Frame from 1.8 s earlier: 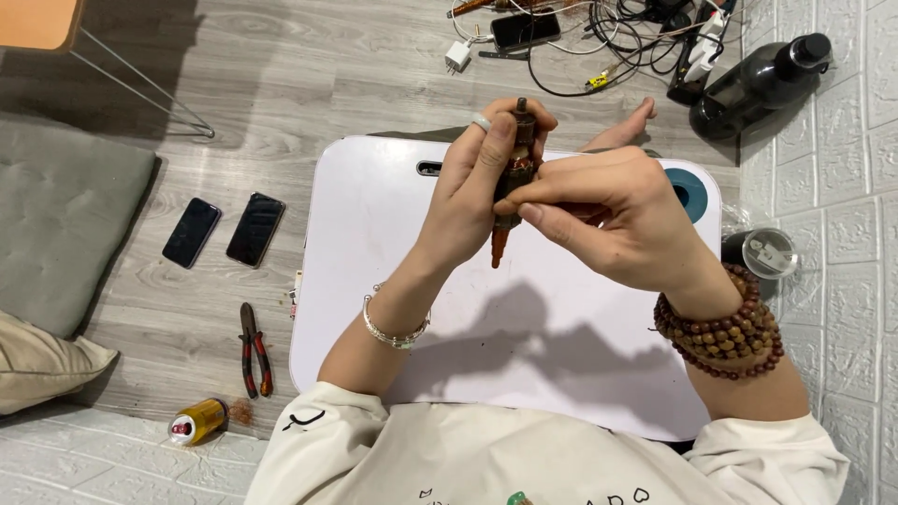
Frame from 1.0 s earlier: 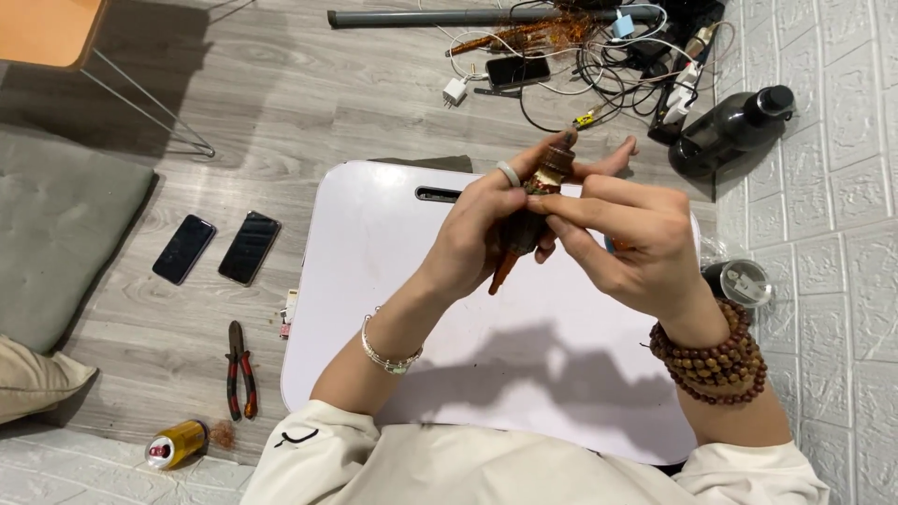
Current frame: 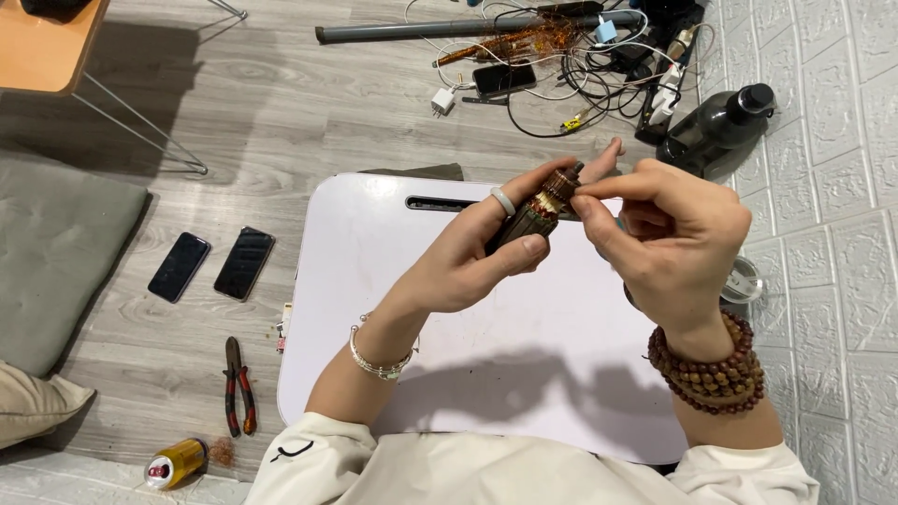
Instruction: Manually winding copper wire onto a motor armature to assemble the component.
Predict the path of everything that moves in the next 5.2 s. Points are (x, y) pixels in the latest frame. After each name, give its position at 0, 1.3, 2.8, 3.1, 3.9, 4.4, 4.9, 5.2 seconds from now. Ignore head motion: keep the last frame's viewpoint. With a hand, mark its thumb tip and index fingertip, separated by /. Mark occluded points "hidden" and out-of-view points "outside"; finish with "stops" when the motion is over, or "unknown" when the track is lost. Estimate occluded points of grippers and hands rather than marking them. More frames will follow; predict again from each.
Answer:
dark metal motor armature: (533, 222) (542, 235) (522, 253) (521, 256) (520, 218) (469, 204) (462, 203) (465, 196)
thin copper wire strand: hidden (597, 193) (573, 246) (570, 250) (572, 292) (501, 279) (482, 283) (493, 282)
left hand: (541, 247)/(564, 166) (533, 271)/(574, 178) (546, 262)/(561, 244) (546, 268)/(558, 248) (533, 220)/(550, 204) (460, 167)/(466, 138) (446, 163)/(450, 130) (451, 163)/(458, 136)
right hand: (579, 204)/(589, 200) (601, 201)/(616, 199) (574, 256)/(594, 249) (570, 258)/(590, 249) (597, 290)/(602, 279) (537, 322)/(525, 221) (487, 290)/(484, 257) (476, 346)/(469, 351)

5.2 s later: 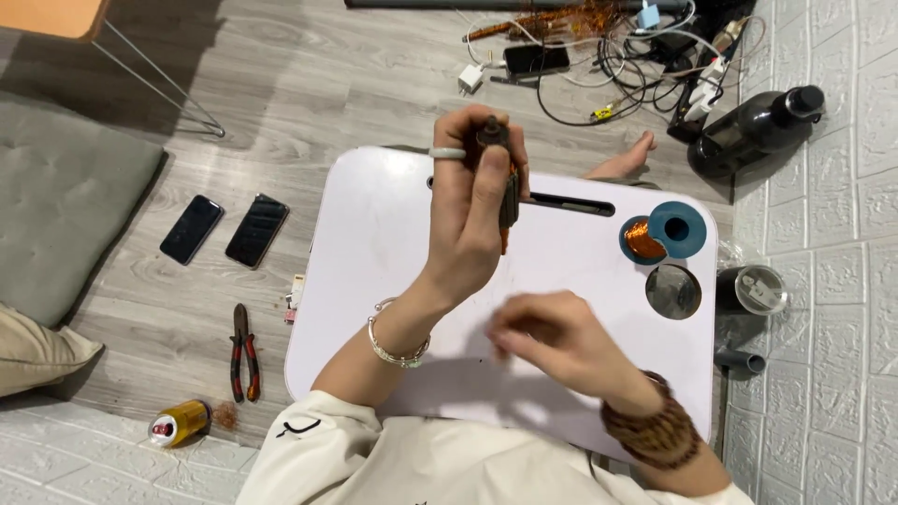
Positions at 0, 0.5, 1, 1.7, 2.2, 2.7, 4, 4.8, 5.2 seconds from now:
dark metal motor armature: (507, 185) (541, 230) (542, 250) (537, 262) (539, 271) (536, 272) (531, 274) (549, 285) (547, 293)
thin copper wire strand: (521, 271) (541, 272) (563, 272) (551, 275) (567, 262) (569, 276) (582, 258) (572, 277) (581, 269)
left hand: (495, 148)/(504, 119) (544, 241)/(557, 224) (548, 257)/(545, 235) (546, 272)/(542, 254) (530, 282)/(558, 256) (537, 283)/(556, 264) (537, 279)/(554, 263) (553, 265)/(566, 265) (547, 274)/(569, 264)
right hand: (499, 337)/(492, 341) (769, 156)/(758, 147) (581, 366)/(577, 284) (557, 284)/(554, 279) (563, 280)/(567, 270) (566, 285)/(570, 274) (555, 295)/(556, 287) (581, 284)/(590, 274) (589, 272)/(600, 264)

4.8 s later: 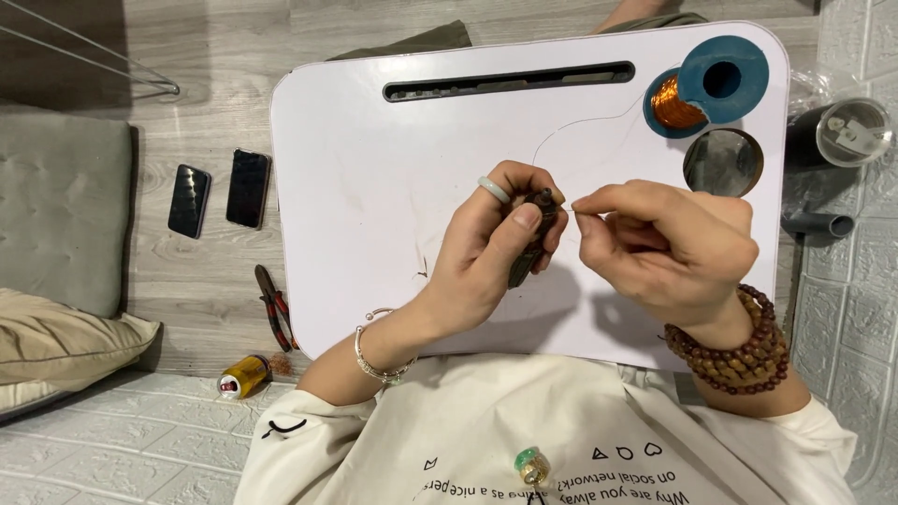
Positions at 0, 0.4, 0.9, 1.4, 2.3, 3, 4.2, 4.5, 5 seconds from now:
dark metal motor armature: (533, 231) (535, 240) (543, 243) (545, 243) (532, 244) (533, 239) (515, 242) (513, 244) (500, 238)
thin copper wire strand: (570, 209) (583, 194) (595, 188) (600, 193) (587, 205) (547, 198) (556, 197) (551, 194) (546, 194)
left hand: (532, 207)/(555, 198) (530, 217)/(561, 194) (527, 256)/(566, 195) (537, 245)/(567, 201) (555, 262)/(565, 217) (535, 246)/(558, 244) (527, 255)/(553, 245) (524, 261)/(547, 254) (502, 251)/(529, 242)
right hand: (584, 214)/(592, 202) (594, 195)/(606, 184) (610, 193)/(612, 180) (616, 194)/(622, 181) (604, 204)/(607, 192) (575, 283)/(579, 246) (569, 248)/(540, 246) (568, 261)/(548, 252) (519, 290)/(524, 266)

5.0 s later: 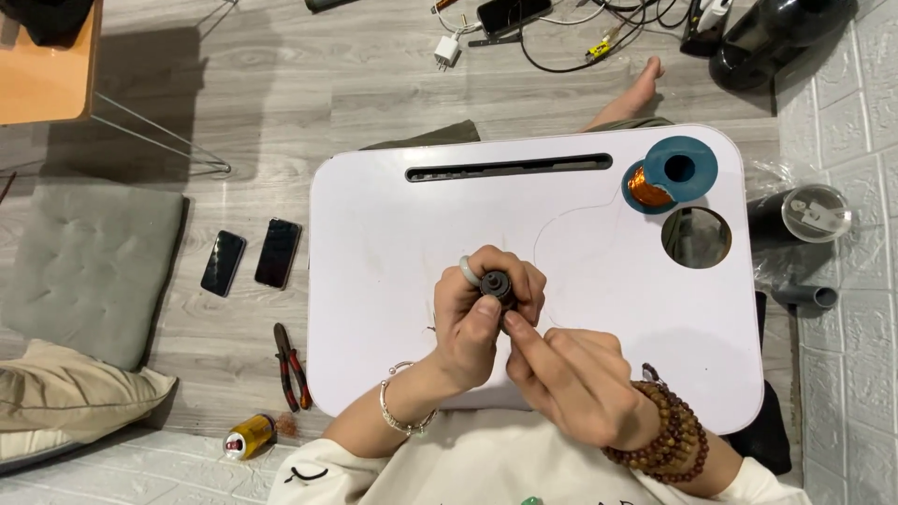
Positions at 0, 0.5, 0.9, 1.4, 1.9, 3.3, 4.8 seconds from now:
dark metal motor armature: (497, 290) (500, 274) (498, 268) (501, 271) (503, 275) (509, 279) (521, 304)
left hand: (497, 300)/(522, 295) (501, 280)/(524, 278) (498, 276)/(524, 266) (492, 277)/(531, 262) (496, 280)/(536, 269) (515, 286)/(544, 266) (531, 318)/(540, 289)
right hand: (515, 339)/(518, 316) (526, 318)/(514, 300) (528, 317)/(512, 288) (523, 309)/(515, 277) (527, 311)/(517, 278) (543, 315)/(537, 286) (561, 324)/(554, 290)

